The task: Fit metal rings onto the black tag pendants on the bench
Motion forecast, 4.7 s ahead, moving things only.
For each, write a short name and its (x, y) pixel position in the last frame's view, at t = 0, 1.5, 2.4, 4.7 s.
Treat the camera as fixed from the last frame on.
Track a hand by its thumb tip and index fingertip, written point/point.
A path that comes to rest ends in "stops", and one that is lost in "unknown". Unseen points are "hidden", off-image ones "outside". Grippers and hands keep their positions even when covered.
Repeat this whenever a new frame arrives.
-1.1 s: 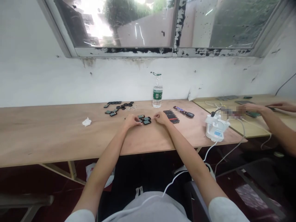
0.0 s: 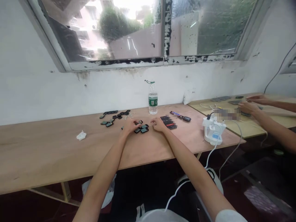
left hand: (141, 124)/(139, 125) (141, 124)/(139, 124) (133, 122)/(131, 121) unknown
right hand: (155, 126)/(150, 123) (151, 118)/(152, 117) (157, 120)/(154, 120) (154, 122)/(152, 119)

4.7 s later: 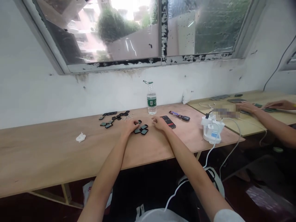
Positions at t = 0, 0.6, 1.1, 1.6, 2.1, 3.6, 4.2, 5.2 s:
black tag pendant: hidden (144, 121) (145, 122) (142, 120) (138, 125) (128, 130) stops
right hand: (153, 122)/(151, 119) (148, 122)/(147, 119) (147, 124)/(145, 119) (153, 121)/(149, 118) (159, 127)/(154, 125) (149, 125)/(147, 125) (150, 126)/(147, 126) (160, 125)/(155, 122)

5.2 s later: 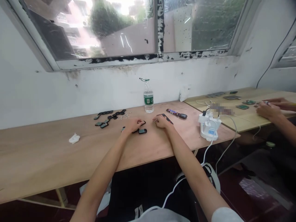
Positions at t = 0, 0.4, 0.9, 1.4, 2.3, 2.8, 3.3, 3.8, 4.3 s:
black tag pendant: (142, 131) (145, 130) (147, 127) stops
black tag pendant: (123, 129) (123, 129) (123, 129) (123, 129) (123, 129) (134, 130) (135, 131) (137, 130) (128, 126)
left hand: (144, 124)/(143, 125) (144, 133)/(144, 132) (146, 130)/(147, 130) (146, 129)/(147, 130) (146, 129)/(146, 129) (137, 132)/(136, 131) (139, 135)/(137, 132) (137, 132)/(136, 132) (132, 128)/(130, 127)
right hand: (157, 124)/(152, 121) (155, 123)/(150, 121) (149, 127)/(145, 126) (149, 126)/(145, 127) (157, 123)/(152, 119) (159, 126)/(154, 124) (152, 128)/(148, 127) (144, 131)/(143, 131) (137, 136)/(136, 136)

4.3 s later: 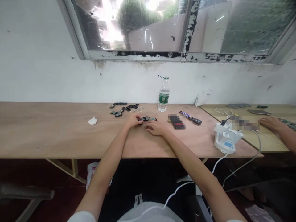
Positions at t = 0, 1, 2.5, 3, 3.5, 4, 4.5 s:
black tag pendant: (140, 119) (142, 120) (150, 121) (150, 121) (147, 122) stops
left hand: (143, 121)/(142, 121) (146, 123)/(145, 122) (150, 124)/(149, 123) (149, 124)/(148, 122) (150, 126)/(147, 124) (142, 122)/(140, 123) (142, 122)/(142, 123)
right hand: (147, 130)/(145, 129) (153, 131)/(149, 130) (153, 121)/(151, 120) (153, 122)/(151, 118) (169, 123)/(164, 119) (168, 123)/(163, 120) (166, 123)/(163, 122)

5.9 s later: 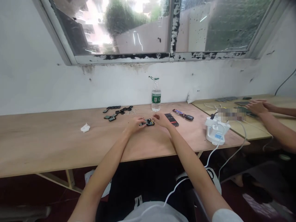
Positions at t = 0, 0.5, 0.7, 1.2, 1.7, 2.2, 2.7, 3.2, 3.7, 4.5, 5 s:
black tag pendant: hidden hidden hidden (130, 124) (131, 120) (131, 123) (134, 121) (145, 123) (144, 122) (130, 120) (136, 124)
left hand: (145, 124)/(146, 123) (145, 124)/(145, 123) (145, 123)/(145, 123) (148, 129)/(147, 129) (136, 122)/(134, 122) (134, 126)/(131, 123) (137, 123)/(135, 123) (145, 125)/(144, 126) (146, 125)/(143, 127) (134, 120)/(131, 122) (137, 119)/(135, 121)
right hand: (152, 118)/(152, 119) (147, 122)/(146, 120) (147, 124)/(145, 121) (164, 120)/(162, 117) (161, 122)/(159, 122) (157, 123)/(155, 123) (154, 118)/(153, 118) (146, 120)/(148, 121) (146, 125)/(146, 122) (155, 117)/(153, 117) (153, 120)/(151, 121)

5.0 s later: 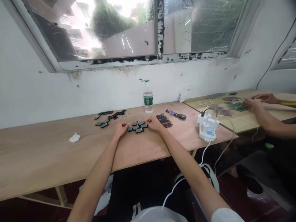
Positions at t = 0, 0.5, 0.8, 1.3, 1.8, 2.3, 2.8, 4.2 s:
black tag pendant: (139, 130) (141, 130) (138, 132) (134, 135) stops
left hand: (130, 123)/(129, 126) (144, 129)/(143, 123) (142, 131)/(141, 125) (137, 127)/(138, 126) (138, 126)/(138, 125) (142, 127)/(141, 127) stops
right hand: (147, 123)/(145, 124) (145, 127)/(143, 125) (148, 119)/(146, 119) (145, 127)/(143, 128) (145, 126)/(142, 123) (142, 128)/(143, 123) (142, 128)/(144, 124) (150, 122)/(149, 122)

